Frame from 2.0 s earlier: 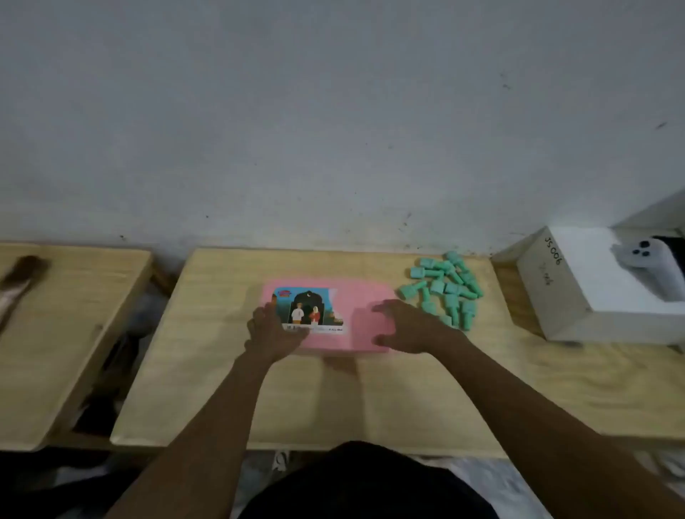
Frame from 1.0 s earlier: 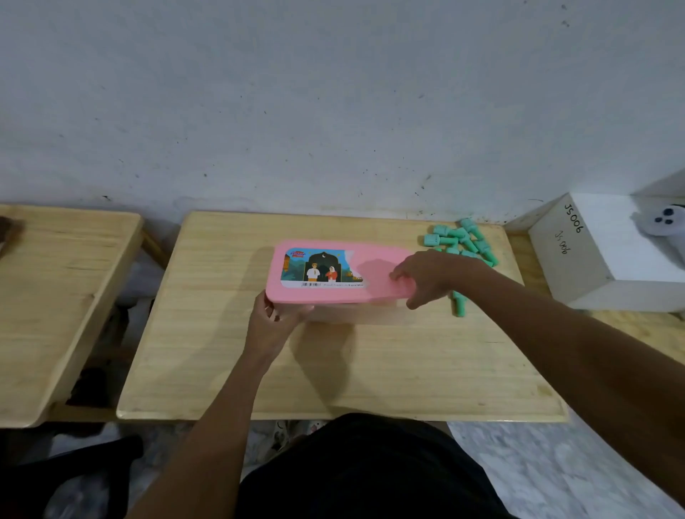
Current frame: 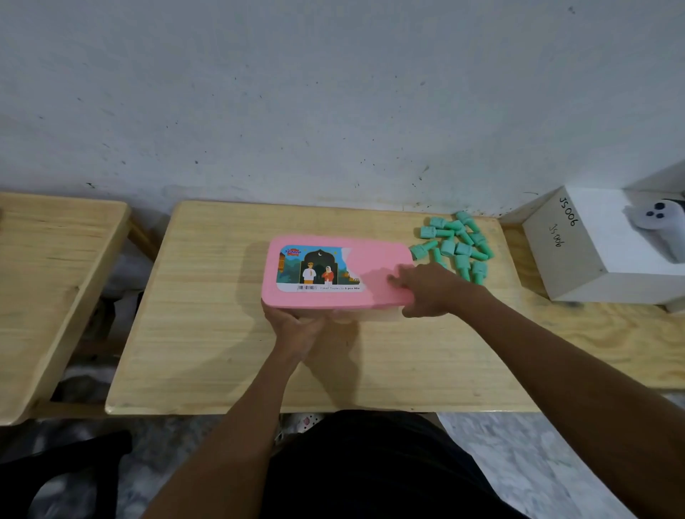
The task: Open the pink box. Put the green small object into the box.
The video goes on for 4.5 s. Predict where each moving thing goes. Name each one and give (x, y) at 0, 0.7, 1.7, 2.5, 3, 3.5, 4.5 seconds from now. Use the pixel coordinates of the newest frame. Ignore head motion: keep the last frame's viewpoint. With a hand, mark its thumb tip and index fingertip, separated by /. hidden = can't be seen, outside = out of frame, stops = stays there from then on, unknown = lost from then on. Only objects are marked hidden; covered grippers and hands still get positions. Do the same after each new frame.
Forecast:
pink box lid with picture label: (338, 273) (335, 209) (235, 294) (225, 292) stops
clear plastic box: (340, 314) (336, 284) (338, 280) stops
small green bottle: (442, 261) (442, 261) (442, 261) (442, 261) (442, 261) (438, 257) (373, 236)
small green bottle: (456, 291) (456, 291) (456, 291) (456, 291) (456, 291) (459, 284) (410, 252)
left hand: (337, 312)/(287, 288) (268, 271)/(252, 280) (209, 290)/(181, 283) (268, 272)/(262, 269) (440, 252)/(438, 252) (447, 259)/(431, 261) (375, 230)/(371, 227)
right hand: (400, 306)/(388, 274) (361, 220)/(349, 205) (324, 311)/(316, 305) (422, 289)/(424, 282) (461, 297)/(464, 299) (461, 289)/(463, 299) (421, 252)/(416, 243)

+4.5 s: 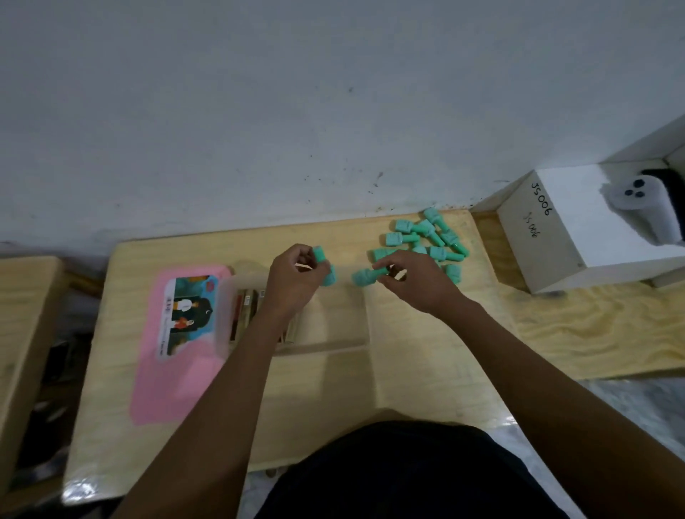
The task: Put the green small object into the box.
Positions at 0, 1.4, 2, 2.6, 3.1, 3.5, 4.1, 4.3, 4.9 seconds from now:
small green bottle: (324, 268) (338, 281) stops
small green bottle: (369, 276) (352, 283) (355, 278) stops
small green bottle: (386, 254) (386, 254) (386, 254) (392, 253) (392, 256) (394, 239) (325, 284) (334, 285) (342, 289)
small green bottle: (453, 274) (453, 274) (453, 274) (452, 277) (458, 274) (452, 249) (356, 284) (353, 285) (355, 292)
left hand: (326, 261)/(321, 258) (341, 286)/(341, 275) (343, 281)/(337, 279) (399, 251)/(390, 240) (396, 255)/(391, 247) (401, 235)/(395, 232) (333, 287)/(327, 283) (340, 291)/(335, 286) (342, 299)/(340, 285)
right hand: (380, 277)/(375, 266) (365, 281)/(355, 273) (386, 270)/(384, 263) (454, 284)/(456, 287) (465, 278)/(469, 279) (460, 252)/(459, 240) (359, 293)/(357, 284) (364, 293)/(366, 282) (364, 293)/(365, 281)

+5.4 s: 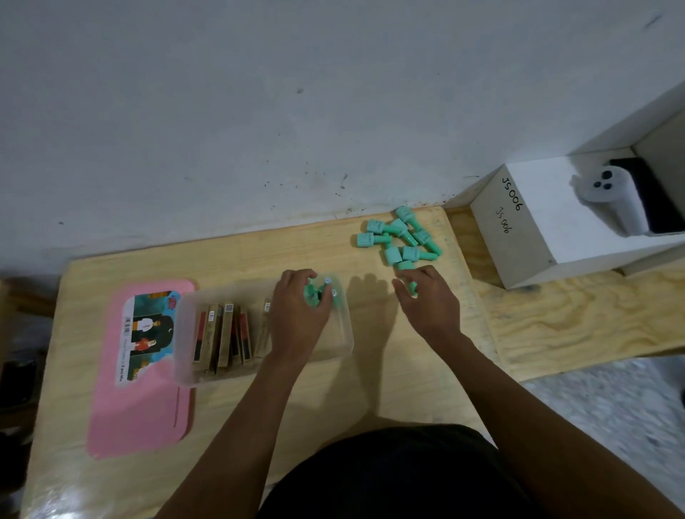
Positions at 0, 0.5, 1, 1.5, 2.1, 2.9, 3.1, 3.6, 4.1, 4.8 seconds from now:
small green bottle: (371, 240) (377, 240) (370, 238) (327, 250) (307, 313) (313, 309) stops
small green bottle: (409, 276) (409, 275) (415, 272) (369, 287) (329, 304) stops
left hand: (327, 287)/(316, 275) (367, 248)/(372, 229) (377, 242)/(369, 232) (335, 245)/(338, 243) (312, 318)/(305, 307) (318, 313)/(315, 301) (318, 312)/(314, 301) (333, 286)/(321, 280) (383, 236)/(379, 217) (388, 226)/(380, 219)
right hand: (395, 280)/(397, 272) (406, 291)/(415, 277) (433, 267)/(427, 272) (390, 273)/(387, 287) (332, 310)/(341, 310) (334, 306)/(337, 299) (333, 306)/(337, 299) (415, 294)/(415, 292) (430, 260)/(427, 248) (429, 255)/(430, 249)

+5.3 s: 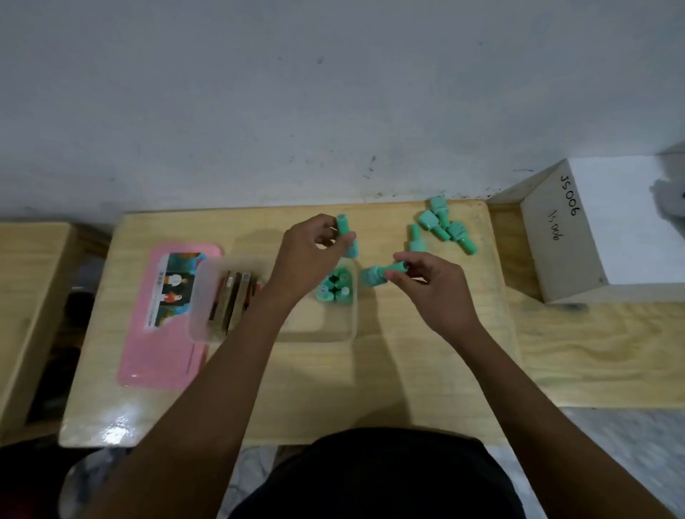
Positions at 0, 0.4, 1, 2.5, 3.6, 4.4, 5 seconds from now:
small green bottle: (347, 237) (305, 297) (318, 301) hidden hidden (318, 309) (318, 309)
small green bottle: (381, 273) (337, 316) (333, 308) hidden hidden (335, 310) (335, 310)
small green bottle: (416, 241) (416, 241) (416, 241) (416, 241) (415, 241) (314, 274) (315, 317)
small green bottle: (461, 235) (461, 235) (461, 235) (461, 235) (467, 242) (368, 298) (336, 318)
left hand: (353, 233)/(344, 232) (308, 301)/(302, 296) (321, 311)/(319, 309) (391, 262)/(385, 260) (423, 228)/(420, 234) (319, 255)/(327, 256) (314, 313)/(316, 299)
right hand: (388, 272)/(393, 255) (341, 309)/(342, 296) (343, 315)/(343, 305) (462, 291)/(467, 284) (475, 249)/(479, 250) (383, 286)/(382, 273) (342, 324)/(341, 312)

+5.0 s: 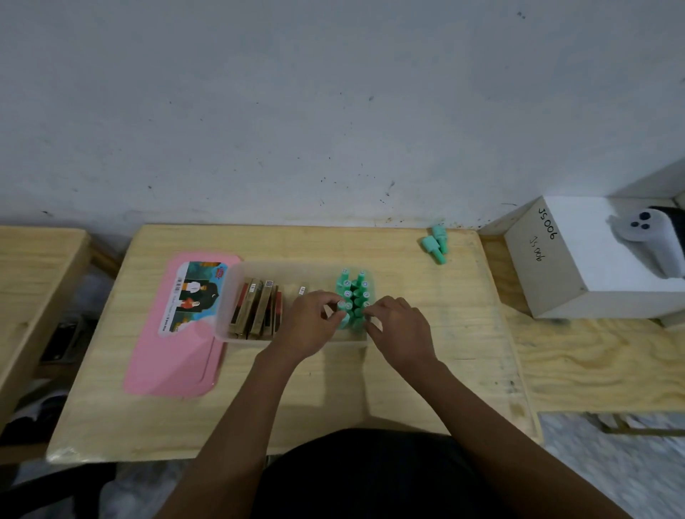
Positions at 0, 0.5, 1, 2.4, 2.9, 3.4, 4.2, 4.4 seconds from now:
small green bottle: (433, 248) (433, 248) (433, 248) (437, 253) (423, 248) (408, 240) (342, 307) (345, 321)
small green bottle: (440, 237) (440, 237) (440, 237) (440, 237) (437, 232) (435, 251) (372, 326) (360, 327)
left hand: (344, 310)/(344, 299) (343, 320)/(348, 311) (348, 321)/(348, 314) (426, 260)/(438, 240) (423, 247)/(421, 244) (413, 232)/(417, 240) (348, 300)/(343, 296) (348, 319)/(344, 322)
right hand: (366, 324)/(365, 313) (366, 317)/(365, 303) (366, 320)/(366, 308) (462, 253)/(457, 254) (439, 241)/(441, 244) (448, 250)/(445, 251) (377, 319)/(372, 304) (365, 321)/(359, 306)

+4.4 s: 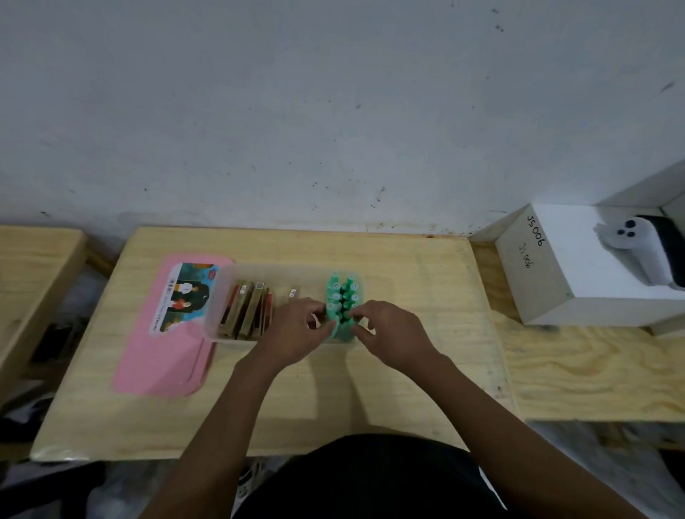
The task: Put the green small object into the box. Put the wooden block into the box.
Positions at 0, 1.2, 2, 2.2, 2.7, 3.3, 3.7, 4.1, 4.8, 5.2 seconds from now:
clear plastic box: (284, 304) (284, 304) (284, 304) (284, 304) (297, 307) stops
small green bottle: (332, 323) (338, 328) (333, 340) stops
slim wooden block with red side: (269, 309) (269, 309) (269, 309) (269, 309) (269, 309) (269, 309) (269, 309) (269, 309) (262, 297) (246, 295)
left hand: (335, 321)/(331, 323) (342, 334)/(334, 333) (299, 324)/(293, 319) (238, 315)/(224, 302) (213, 306)/(214, 323) (214, 309)/(216, 325) (212, 307)/(218, 321) (212, 306)/(219, 319) (211, 306)/(220, 311) (212, 306)/(219, 317)
right hand: (351, 323)/(346, 309) (355, 321)/(351, 324) (349, 317)/(343, 314) (328, 315)/(323, 314) (253, 316)/(250, 318) (235, 305)/(243, 298) (226, 314)/(244, 313) (237, 314)/(251, 317) (237, 301)/(246, 304) (253, 290)/(243, 299)

